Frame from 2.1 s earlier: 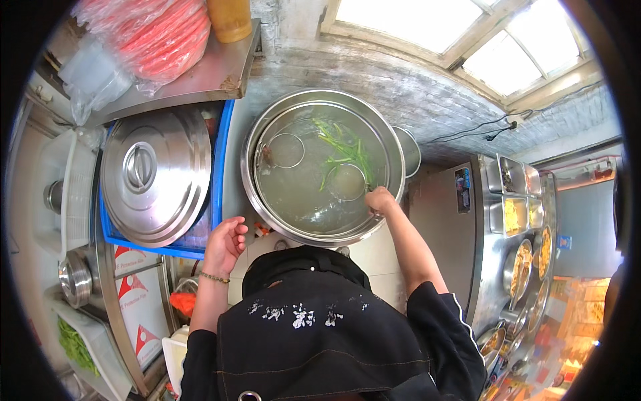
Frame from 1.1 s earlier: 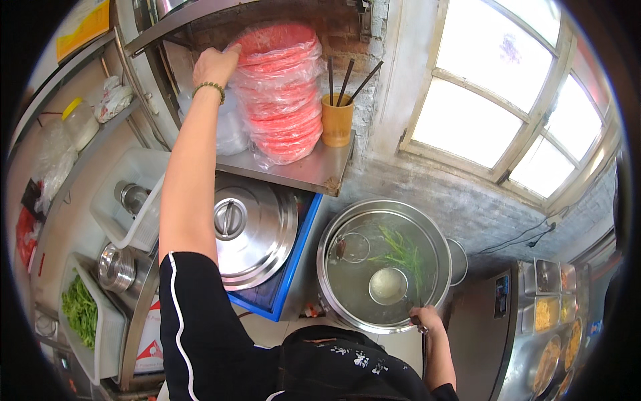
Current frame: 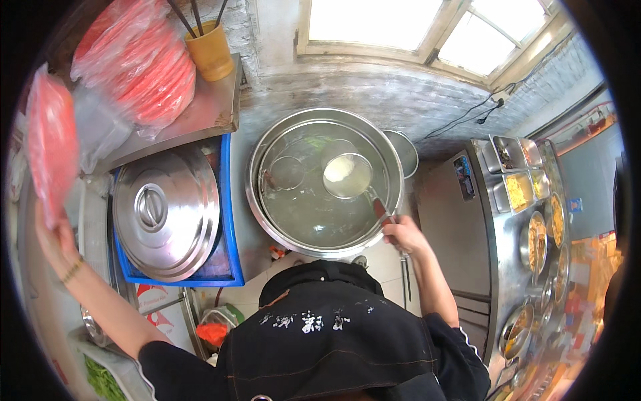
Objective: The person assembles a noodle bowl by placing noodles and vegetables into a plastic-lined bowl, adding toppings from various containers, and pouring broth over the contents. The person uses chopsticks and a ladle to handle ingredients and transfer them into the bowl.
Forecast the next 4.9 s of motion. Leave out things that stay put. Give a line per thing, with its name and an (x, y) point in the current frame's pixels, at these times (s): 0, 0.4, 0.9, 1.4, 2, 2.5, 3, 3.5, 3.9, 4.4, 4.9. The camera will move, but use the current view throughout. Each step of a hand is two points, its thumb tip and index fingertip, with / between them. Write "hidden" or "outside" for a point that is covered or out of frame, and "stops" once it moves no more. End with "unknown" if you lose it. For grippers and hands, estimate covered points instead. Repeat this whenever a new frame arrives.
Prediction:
metal noodle strainer basket with wooden handle: (348, 174) (337, 161) (419, 119) (388, 154) (395, 147) (416, 102) (354, 173) (341, 167) (312, 126) (277, 116) (140, 189)
pink plastic-lined bowl: (52, 142) (260, 243) (331, 237) (377, 222) (372, 223) (366, 232) (342, 246) (331, 238) (343, 198) (352, 188) (198, 274)
pair of long dark chopsticks: (406, 276) (403, 263) (448, 221) (423, 202) (436, 199) (469, 183) (445, 210) (433, 211) hidden hidden hidden
portion of white noodles: (340, 168) (329, 155) (414, 114) (394, 150) (399, 142) (413, 99) (360, 167) (347, 161) (344, 168) (338, 180) (193, 265)
left hand: (43, 203)/(46, 194) (224, 251)/(218, 242) (297, 254)/(295, 238) (348, 256)/(332, 240) (346, 259)/(338, 247) (342, 259)/(325, 238) (327, 275)/(311, 258) (318, 260)/(307, 249) (331, 218)/(327, 208) (330, 216)/(332, 205) (201, 298)/(183, 281)
right hand: (383, 229)/(382, 229) (383, 216)/(385, 221) (447, 173)/(440, 174) (405, 167)/(407, 170) (416, 164)/(418, 167) (455, 144)/(450, 146) (413, 190)/(415, 191) (396, 189)/(401, 193) (412, 185)/(410, 179) (404, 188)/(408, 179) (276, 257)/(272, 248)

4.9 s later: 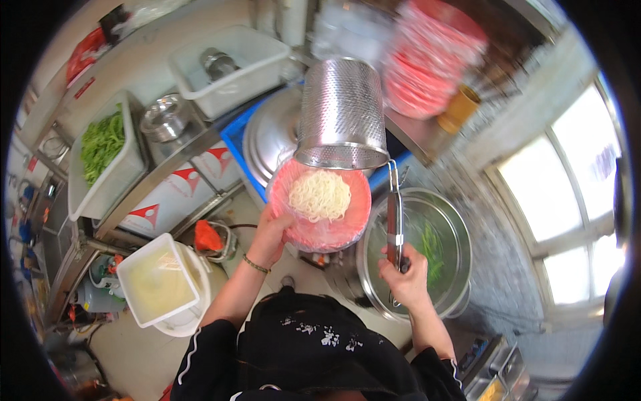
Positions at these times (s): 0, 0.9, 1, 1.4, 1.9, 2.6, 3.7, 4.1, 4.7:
metal noodle strainer basket with wooden handle: (343, 115) (220, 68) stops
pink plastic-lined bowl: (319, 204) (222, 237) (235, 230) (295, 227) (339, 265) (342, 270) (343, 265) (344, 262) (321, 245)
pair of long dark chopsticks: hidden (257, 102) (272, 110) (457, 233) (440, 287) (450, 257) (418, 264) (453, 255) (430, 253)
portion of white noodles: (319, 195) (220, 235) (236, 227) (299, 224) (343, 261) (345, 268) (346, 262) (346, 259) (323, 244)
bunch of blanched leafy greens: (431, 253) (431, 253) (431, 253) (431, 253) (431, 253) (428, 250) (396, 254) (432, 239) (403, 233)
left hand: (295, 217)/(293, 192) (208, 255)/(206, 240) (218, 246)/(218, 230) (265, 237)/(272, 220) (313, 274)/(314, 254) (318, 283)/(317, 262) (322, 273)/(322, 255) (323, 270)/(326, 252) (304, 252)/(309, 238)
right hand: (383, 259)/(387, 251) (261, 45)/(249, 70) (287, 58)/(284, 89) (474, 234)/(471, 234) (453, 283)/(450, 283) (465, 257)/(463, 253) (453, 267)/(442, 270) (494, 264)/(481, 264) (473, 264)/(459, 264)

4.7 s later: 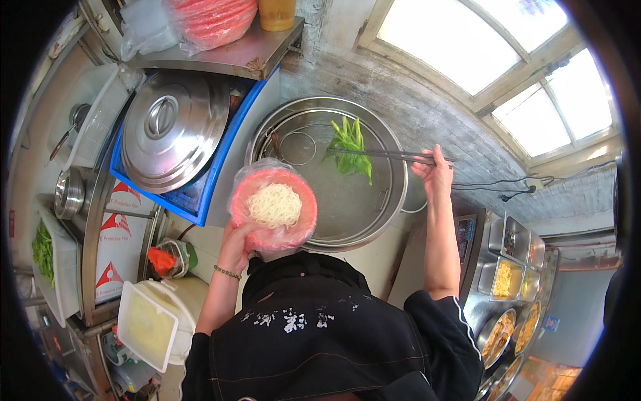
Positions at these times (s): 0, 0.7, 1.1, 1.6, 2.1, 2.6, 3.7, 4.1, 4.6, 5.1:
pink plastic-lined bowl: (273, 208) (269, 189) (259, 188) (254, 190) (204, 207) (200, 221) (245, 195) (230, 195) (194, 197) (163, 223)
pair of long dark chopsticks: (389, 155) (341, 169) (335, 176) (343, 172) (326, 178) (306, 184) (303, 208) (293, 187) outside outside
portion of white noodles: (274, 205) (258, 191) (246, 181) hidden hidden hidden hidden hidden hidden hidden
bunch of blanched leafy greens: (350, 149) (281, 168) (261, 183) (264, 184) (212, 205) (207, 220) (252, 195) (242, 193) (208, 197) (176, 224)
left hand: (260, 224)/(258, 207) (249, 202)/(250, 187) (237, 206)/(239, 191) (233, 211)/(231, 192) (184, 231)/(191, 222) (182, 245)/(187, 238) (220, 215)/(225, 204) (207, 218)/(212, 206) (173, 225)/(179, 215) (146, 247)/(152, 240)
right hand: (438, 146)/(424, 152) (414, 148)/(389, 156) (377, 157)/(366, 161) (388, 149)/(374, 156) (339, 165)/(336, 168) (322, 165)/(319, 173) (323, 218)/(311, 205) (327, 186)/(314, 176) outside outside

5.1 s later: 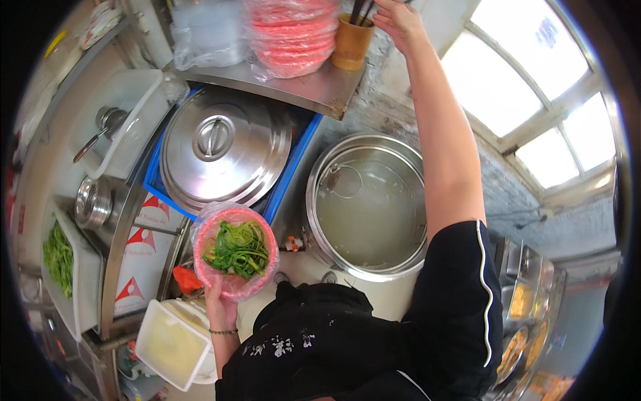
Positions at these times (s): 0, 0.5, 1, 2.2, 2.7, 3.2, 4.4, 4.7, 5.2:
pink plastic-lined bowl: (235, 251) (304, 246) (466, 344) (516, 345) (527, 348) (526, 345) (531, 346) (531, 345) (531, 330)
bunch of blanched leafy greens: (237, 249) (309, 247) (464, 343) (517, 346) (531, 349) (525, 346) (534, 347) (533, 347) (527, 330)
left hand: (216, 276)/(220, 267) (271, 244)/(282, 238) (462, 331)/(463, 327) (527, 318)/(521, 322) (528, 330)/(528, 330) (521, 333)/(520, 337) (541, 318)/(539, 321) (540, 321)/(535, 329) (536, 309)/(531, 313)
right hand: outside (412, 280)/(404, 273) (483, 353)/(478, 338) (512, 364)/(509, 355) (523, 364)/(521, 356) (529, 361)/(528, 352) stops

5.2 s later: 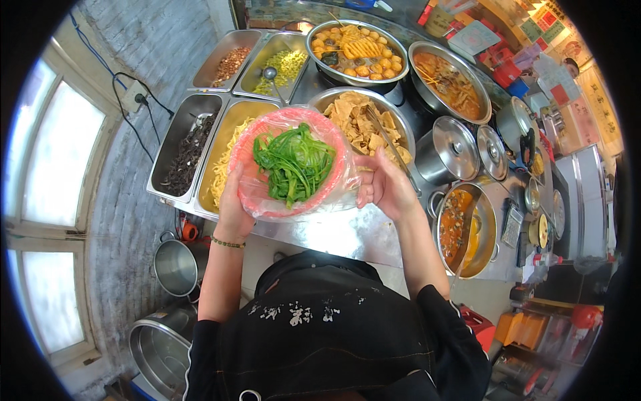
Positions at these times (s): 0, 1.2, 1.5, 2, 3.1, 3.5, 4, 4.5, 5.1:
pink plastic-lined bowl: (291, 162) (287, 169) (276, 168) (278, 178) (258, 193) (262, 189) (270, 188) (284, 177) (300, 168)
bunch of blanched leafy greens: (293, 162) (285, 169) (268, 170) (278, 180) (254, 197) (260, 193) (269, 192) (283, 181) (302, 186)
metal tongs with black grips: (391, 145) (391, 145) (391, 145) (391, 145) (388, 155) (384, 165) (390, 160) (391, 158) (396, 143)
portion of fried tofu skin pieces: hidden hidden hidden hidden hidden hidden (356, 149) (357, 147) (298, 160)
left hand: (239, 166)/(259, 157) (237, 166)/(254, 158) (225, 168)/(233, 166) (234, 174)/(245, 171) (219, 200)/(230, 196) (223, 196)/(238, 185) (234, 191)/(247, 185) (246, 182)/(259, 179) (260, 172)/(269, 180)
right hand: (381, 150)/(351, 160) (338, 183)/(333, 177) (346, 186)/(338, 179) (321, 154)/(317, 155) (421, 184)/(426, 154) (402, 187)/(405, 162) (413, 183)/(416, 169) (423, 182)/(419, 167) (434, 182)/(438, 155)

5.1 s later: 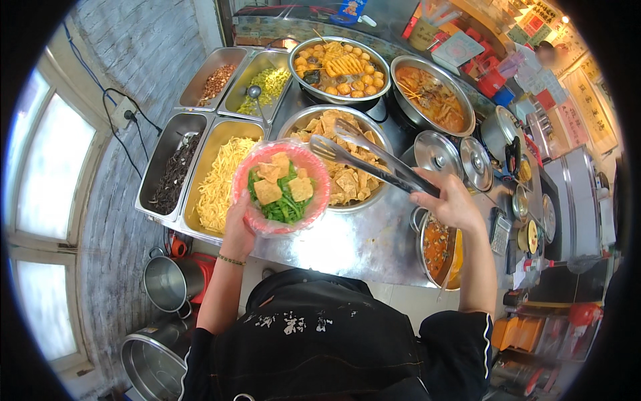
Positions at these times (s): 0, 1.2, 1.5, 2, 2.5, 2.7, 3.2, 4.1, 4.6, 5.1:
pink plastic-lined bowl: (281, 187) (271, 184) (255, 187) (255, 189) (198, 220) (169, 239) (161, 253) (171, 233) (170, 229) (148, 259)
bunch of blanched leafy greens: (283, 206) (270, 205) (254, 210) (255, 212) (202, 247) (178, 264) (172, 276) (177, 253) (179, 251) (159, 282)
metal tongs with black grips: (375, 162) (354, 170) (358, 160) (362, 163) (265, 163) (238, 179) (222, 184) (206, 170) (176, 207) (164, 175)
portion of fried tofu skin pieces: (279, 180) (268, 178) (251, 185) (253, 186) (196, 216) (167, 237) (160, 251) (169, 228) (172, 232) (152, 261)
portion of yellow bamboo shoot strips: hidden hidden hidden hidden hidden hidden (212, 189) (163, 168) (169, 220) (150, 253)
left hand: (244, 192)/(252, 200) (234, 193)/(245, 186) (217, 199)/(229, 198) (220, 199)/(232, 189) (162, 242)/(174, 222) (142, 268)/(150, 246) (139, 279)/(146, 259) (145, 249)/(156, 233) (144, 250)/(155, 232) (131, 285)/(136, 266)
right hand: (413, 200)/(418, 173) (396, 208)/(397, 186) (384, 184)/(384, 172) (398, 198)/(397, 179) (312, 179)/(319, 164) (274, 180)/(279, 167) (256, 180)/(264, 168) (258, 180)/(265, 172) (222, 210)/(224, 185) (189, 173)/(196, 160)

